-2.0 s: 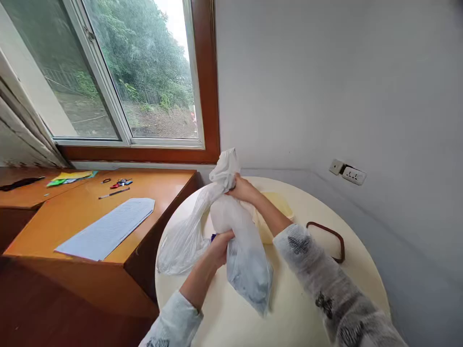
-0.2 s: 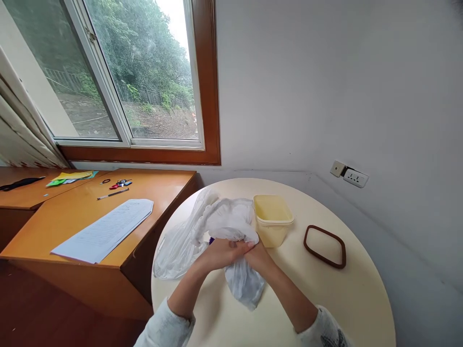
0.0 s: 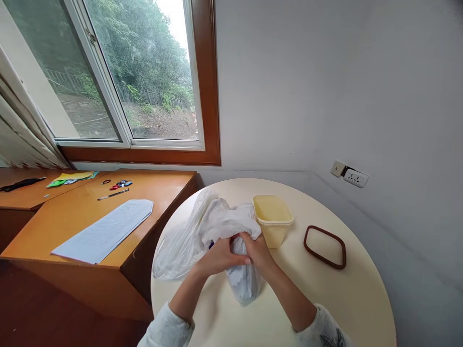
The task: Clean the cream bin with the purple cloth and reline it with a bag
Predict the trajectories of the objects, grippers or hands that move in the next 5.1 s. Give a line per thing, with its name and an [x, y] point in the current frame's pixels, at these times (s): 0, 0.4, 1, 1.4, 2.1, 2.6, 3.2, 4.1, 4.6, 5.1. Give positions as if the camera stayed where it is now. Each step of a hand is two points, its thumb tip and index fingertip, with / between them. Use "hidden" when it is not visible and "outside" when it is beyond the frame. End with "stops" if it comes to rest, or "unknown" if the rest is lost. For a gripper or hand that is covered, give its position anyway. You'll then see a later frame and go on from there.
filled white trash bag: [243, 274] [240, 275] [240, 266] [237, 267] [239, 271] [237, 288] [226, 291] [254, 233] [263, 292] [271, 278]
cream plastic bin: [273, 220] [273, 220] [273, 220] [272, 215] [298, 203] stops
left hand: [249, 260]/[249, 236] [251, 251]/[251, 238] [236, 245]/[228, 249] [235, 244]/[227, 247] [240, 240]/[240, 241] [264, 254]/[260, 264] [246, 257]/[263, 251] [262, 224]/[251, 200] [266, 254]/[282, 246] [261, 239]/[268, 229]
right hand: [238, 231]/[232, 230] [233, 216]/[229, 214] [262, 200]/[255, 188] [285, 223]/[282, 223] [307, 209]/[305, 198] [258, 256]/[239, 235] [285, 242]/[282, 248] [243, 290]/[242, 293] unknown

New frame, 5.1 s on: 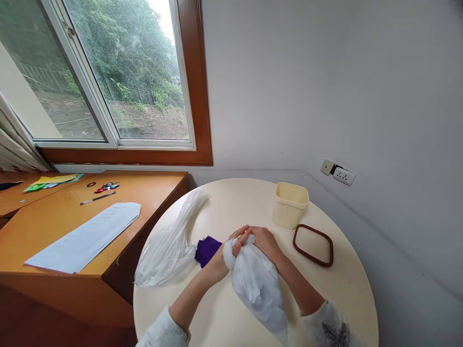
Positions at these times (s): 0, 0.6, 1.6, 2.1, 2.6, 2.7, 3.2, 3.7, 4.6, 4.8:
filled white trash bag: [255, 281] [254, 276] [242, 242] [250, 255] [247, 254] [247, 255] [245, 256] [244, 260] [247, 264] [248, 263]
right hand: [243, 242]/[243, 242] [255, 240]/[244, 237] [241, 240]/[242, 239] [244, 258]/[237, 248] unknown

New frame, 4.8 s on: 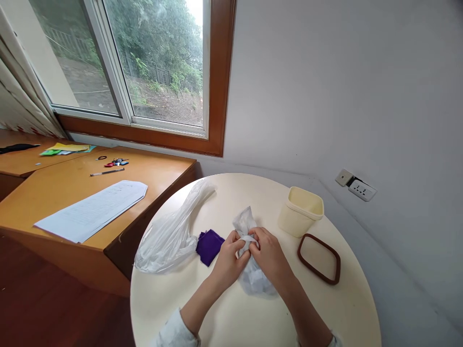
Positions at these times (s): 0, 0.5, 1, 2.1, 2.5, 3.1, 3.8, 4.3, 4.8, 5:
filled white trash bag: [252, 268] [261, 283] [263, 294] [256, 281] [248, 280] [250, 282] [254, 279] [259, 200] [270, 201] [279, 202]
left hand: [248, 250]/[249, 258] [257, 256]/[250, 257] [249, 255]/[239, 264] [239, 249]/[236, 244] [224, 222]/[231, 212] [223, 214]/[228, 207] [210, 214]/[221, 216] [224, 230]/[224, 225] [226, 233]/[225, 228] [225, 234]/[223, 227]
right hand: [258, 244]/[248, 237] [260, 245]/[255, 247] [255, 244]/[248, 242] [253, 245]/[244, 238] [245, 251]/[239, 236] [237, 261]/[235, 246] [240, 260]/[236, 252] [264, 198]/[260, 197] unknown

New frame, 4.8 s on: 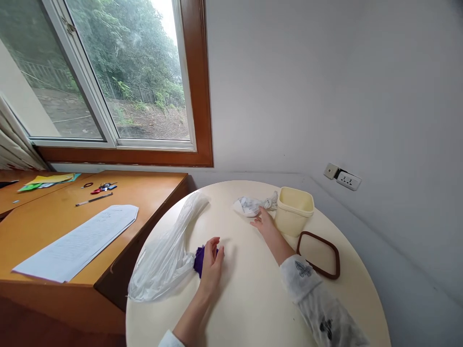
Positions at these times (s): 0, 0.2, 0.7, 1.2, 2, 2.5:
cream plastic bin: [294, 210] [294, 210] [294, 211] [266, 236] [265, 250] [265, 250]
purple cloth: [200, 260] [206, 258] [208, 258] [209, 257] [222, 214] [264, 254]
left hand: [222, 245]/[221, 240] [221, 246]/[219, 240] [224, 260]/[223, 246] [209, 288]/[216, 264] [219, 200]/[218, 203] [250, 198]/[245, 184]

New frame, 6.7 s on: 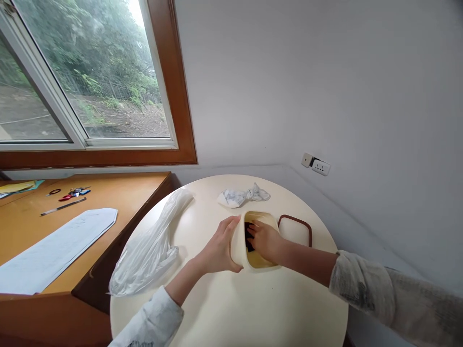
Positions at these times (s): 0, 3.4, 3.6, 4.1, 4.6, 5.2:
cream plastic bin: [253, 241] [240, 245] [239, 244] [239, 242] [226, 226] [226, 215]
purple cloth: hidden [237, 215] [237, 213] [254, 218] [271, 224] [295, 220]
left hand: [239, 268]/[241, 217] [238, 267]/[218, 223] [236, 266]/[218, 223] [235, 266]/[216, 225] [228, 249]/[203, 214] [225, 231]/[203, 205]

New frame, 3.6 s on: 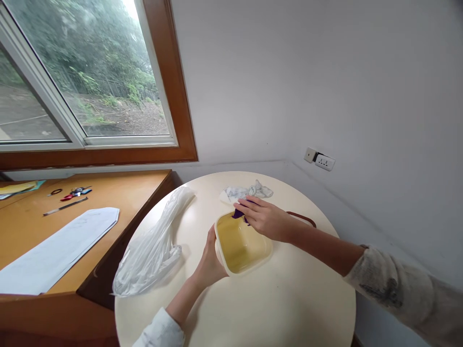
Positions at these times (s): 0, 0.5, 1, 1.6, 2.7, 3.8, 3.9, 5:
cream plastic bin: [242, 243] [243, 241] [229, 225] [228, 213] stops
purple cloth: [240, 211] [258, 217] [276, 223] [299, 216] [270, 251] [236, 309] [236, 294] [250, 246]
brown bin rim ring: [300, 224] [300, 224] [299, 226] [298, 227] [263, 233] [210, 284] [222, 265] [177, 255]
left hand: [240, 265]/[220, 222] [239, 265]/[218, 224] [231, 248]/[205, 213] [228, 230]/[205, 203] [251, 253]/[258, 237] [202, 235]/[216, 241] [175, 251]/[194, 236] [143, 249]/[145, 274]

